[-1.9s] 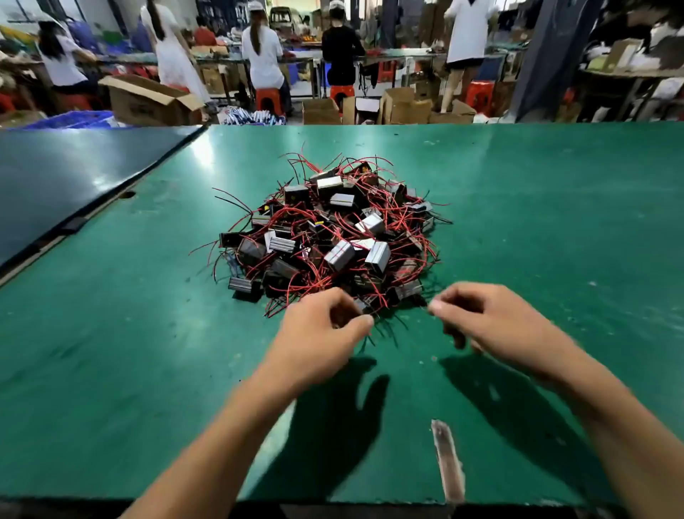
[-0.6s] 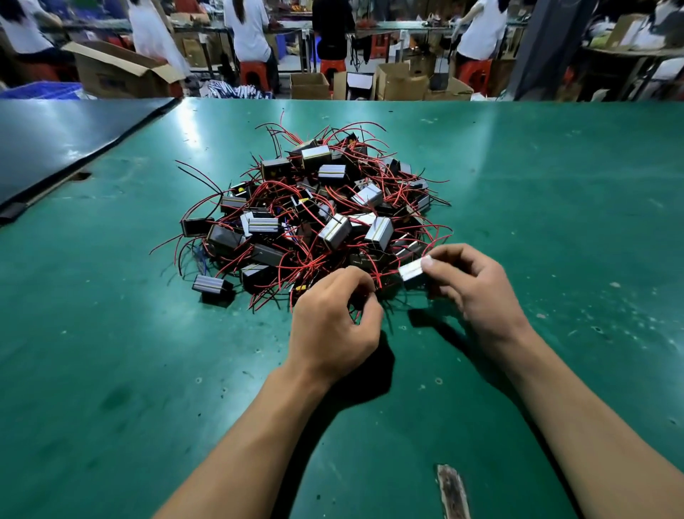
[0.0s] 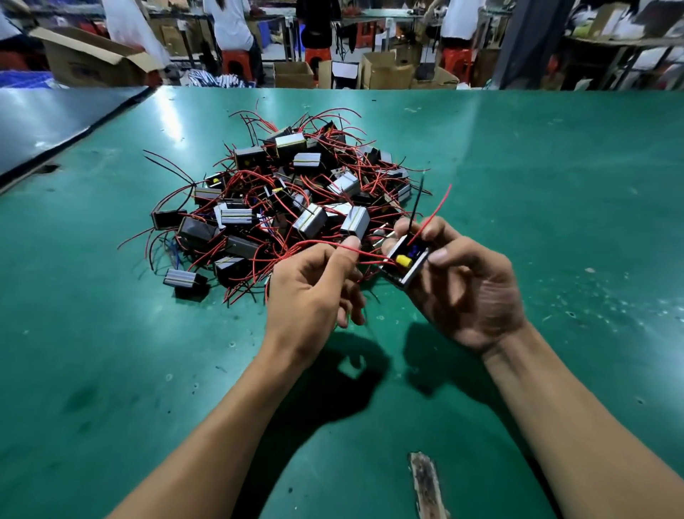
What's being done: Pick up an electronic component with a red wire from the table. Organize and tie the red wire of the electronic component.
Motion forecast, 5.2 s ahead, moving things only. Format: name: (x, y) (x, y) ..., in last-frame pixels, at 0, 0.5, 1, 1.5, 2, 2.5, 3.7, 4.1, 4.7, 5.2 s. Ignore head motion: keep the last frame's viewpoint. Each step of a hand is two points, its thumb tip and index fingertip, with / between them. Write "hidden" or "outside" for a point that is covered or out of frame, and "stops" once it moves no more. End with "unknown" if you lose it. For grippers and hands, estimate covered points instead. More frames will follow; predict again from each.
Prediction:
black and silver module with red wires: (405, 260) (387, 267) (374, 295) (378, 328) (363, 300) (361, 300) (360, 313) (359, 320) (359, 330) (358, 338)
black module with red wires: hidden hidden hidden hidden (383, 268) (409, 324) (387, 327) (395, 325) (394, 323) (404, 338)
black and silver module with red wires: hidden hidden hidden hidden hidden (375, 280) (381, 269) (388, 257) stops
left hand: (353, 244)/(356, 281) (357, 251)/(382, 283) (377, 285)/(379, 274) (379, 312)/(382, 309) (361, 287)/(364, 275) (364, 290)/(369, 253) (387, 314)/(372, 309) (381, 308)/(375, 310) (373, 308)/(378, 303) (370, 311)/(354, 298)
right hand: (433, 259)/(427, 235) (406, 272)/(376, 219) (430, 253)/(424, 237) (407, 238)/(411, 226) (459, 205)/(453, 204) (437, 217)/(422, 222) (389, 289)/(382, 277) (411, 254)/(407, 254) (383, 298)/(381, 284) (381, 309)/(392, 295)

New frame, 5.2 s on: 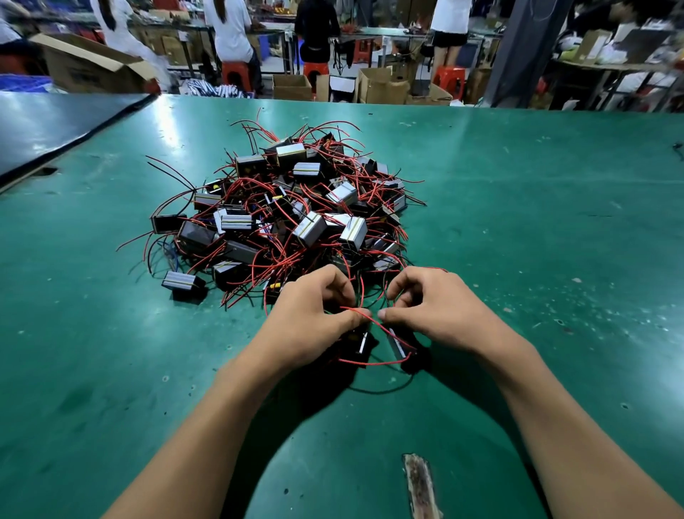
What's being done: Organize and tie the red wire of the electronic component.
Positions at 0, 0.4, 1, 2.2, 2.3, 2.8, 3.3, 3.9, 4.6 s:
black and silver module with red wires: (356, 342) (350, 328) hidden hidden hidden hidden hidden hidden hidden
black module with red wires: (401, 344) (428, 327) (425, 328) (440, 336) (439, 336) (423, 334) (419, 332) (424, 343) (437, 351)
left hand: (368, 316)/(353, 303) (353, 304)/(357, 291) (344, 301)/(368, 284) (360, 299)/(366, 289) (358, 298)/(362, 289) (356, 309)/(367, 299) (363, 303)/(369, 298) (361, 283)/(366, 269) (366, 277)/(369, 270)
right hand: (378, 315)/(389, 301) (401, 296)/(399, 287) (401, 308)/(397, 274) (402, 290)/(409, 296) (399, 287)/(403, 291) (381, 284)/(374, 282) (381, 286)/(366, 279) (376, 295)/(362, 296) (378, 304)/(368, 305)

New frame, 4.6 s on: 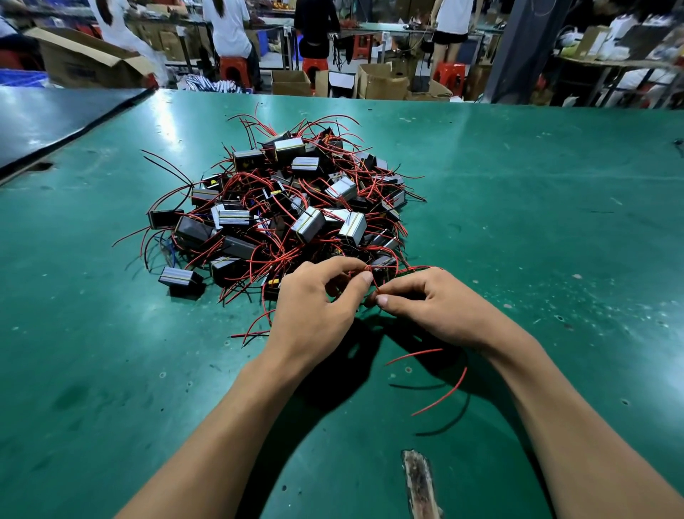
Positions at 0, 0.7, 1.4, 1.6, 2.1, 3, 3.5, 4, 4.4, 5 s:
black module with red wires: (436, 347) (449, 346) (447, 343) (446, 343) (453, 349) (443, 344) (436, 344) (435, 343) (435, 345) (431, 341)
left hand: (365, 272)/(368, 265) (369, 278)/(371, 278) (367, 277)/(369, 276) (366, 279)/(369, 274) (377, 288)/(375, 284) (374, 276)/(377, 273) (369, 274)/(372, 274) stops
right hand: (377, 299)/(367, 300) (379, 270)/(372, 264) (379, 277)/(377, 273) (375, 286)/(375, 281) (378, 286)/(375, 280) (383, 277)/(378, 273) (374, 283)/(373, 277) (374, 279)/(371, 276) (377, 271)/(374, 279) (377, 270)/(376, 267)

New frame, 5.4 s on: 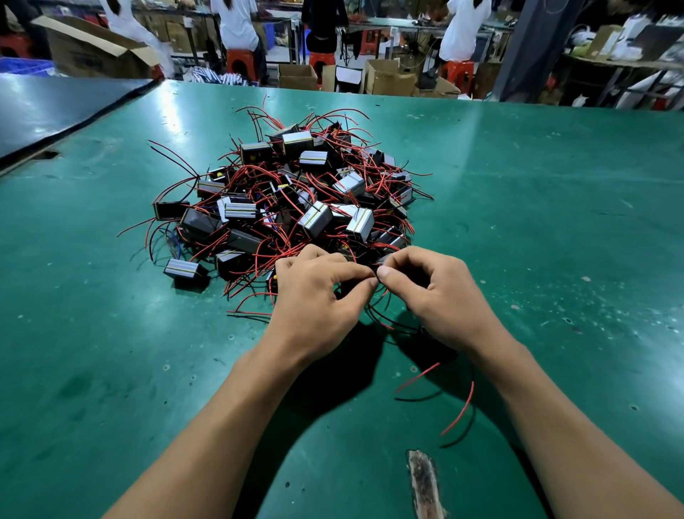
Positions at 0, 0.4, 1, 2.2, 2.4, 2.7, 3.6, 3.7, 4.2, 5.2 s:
black module with red wires: (435, 348) (437, 348) (435, 349) (436, 350) (436, 350) (436, 351) (438, 354) (437, 353) (437, 353) (448, 356)
left hand: (381, 277)/(384, 274) (379, 275)/(382, 275) (377, 273)/(381, 274) (376, 280)/(377, 276) (378, 282)/(378, 279) (364, 271)/(370, 276) (351, 271)/(356, 266) (342, 259)/(350, 262) (361, 290)/(359, 282) (360, 276)/(366, 275)
right hand: (380, 271)/(383, 282) (379, 270)/(384, 286) (379, 280)/(377, 278) (380, 279)/(382, 280) (384, 274)/(383, 283) (388, 283)/(383, 280) (372, 314)/(373, 287) (377, 307)/(375, 285) (370, 289)/(370, 296) (374, 297)/(366, 309)

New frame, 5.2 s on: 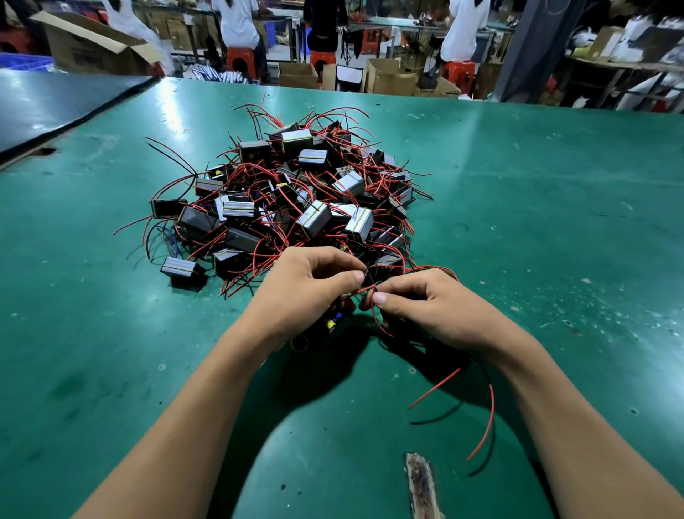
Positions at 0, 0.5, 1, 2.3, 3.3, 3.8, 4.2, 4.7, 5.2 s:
black and silver module with red wires: (332, 320) (330, 324) (326, 329) (318, 331) stops
left hand: (359, 276)/(364, 274) (368, 278)/(367, 279) (374, 282)/(374, 287) (370, 291)/(369, 292) (361, 279)/(358, 287) (364, 287)/(362, 295) stops
right hand: (372, 297)/(365, 309) (371, 295)/(370, 314) (373, 269)/(378, 282) (376, 288)/(375, 285) (374, 285)/(365, 281) (368, 287)/(366, 272) (368, 283)/(369, 283) (370, 278)/(375, 289) (371, 289)/(369, 278)

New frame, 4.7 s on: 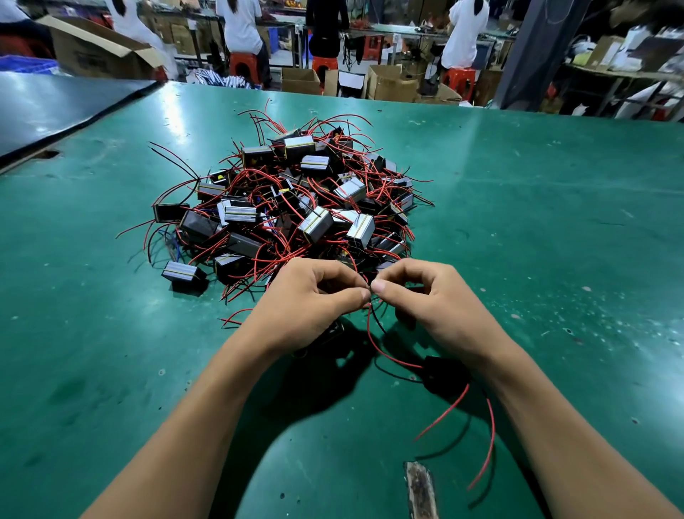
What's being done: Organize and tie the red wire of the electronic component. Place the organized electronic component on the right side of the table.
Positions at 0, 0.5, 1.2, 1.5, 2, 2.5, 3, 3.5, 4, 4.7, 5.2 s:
black and silver module with red wires: (320, 337) (321, 339) (338, 328) (338, 334) (384, 356) (435, 343) (458, 319) (500, 263) stops
black module with red wires: (447, 375) (449, 375) (451, 375) (454, 374) hidden hidden hidden hidden (559, 314) stops
black and silver module with red wires: (388, 267) (388, 267) (388, 267) (388, 267) (388, 267) (388, 267) (388, 267) (388, 267) (382, 277) (376, 336) (368, 331)
left hand: (366, 295)/(368, 297) (364, 293)/(367, 299) (364, 284)/(364, 290) (359, 292)/(359, 297) (360, 274)/(376, 298) (364, 283)/(377, 305) (366, 289)/(376, 306) (364, 293)/(373, 304) (354, 292)/(349, 294) (388, 329)/(365, 336) (382, 321)/(365, 326)
right hand: (372, 286)/(376, 297) (372, 296)/(370, 285) (387, 278)/(389, 286) (377, 284)/(382, 280) (344, 367)/(358, 328) (422, 364)/(425, 303) (455, 333)/(449, 307) (479, 263)/(483, 250) (378, 291)/(387, 273) (389, 254)/(410, 265) (339, 221)/(370, 217)

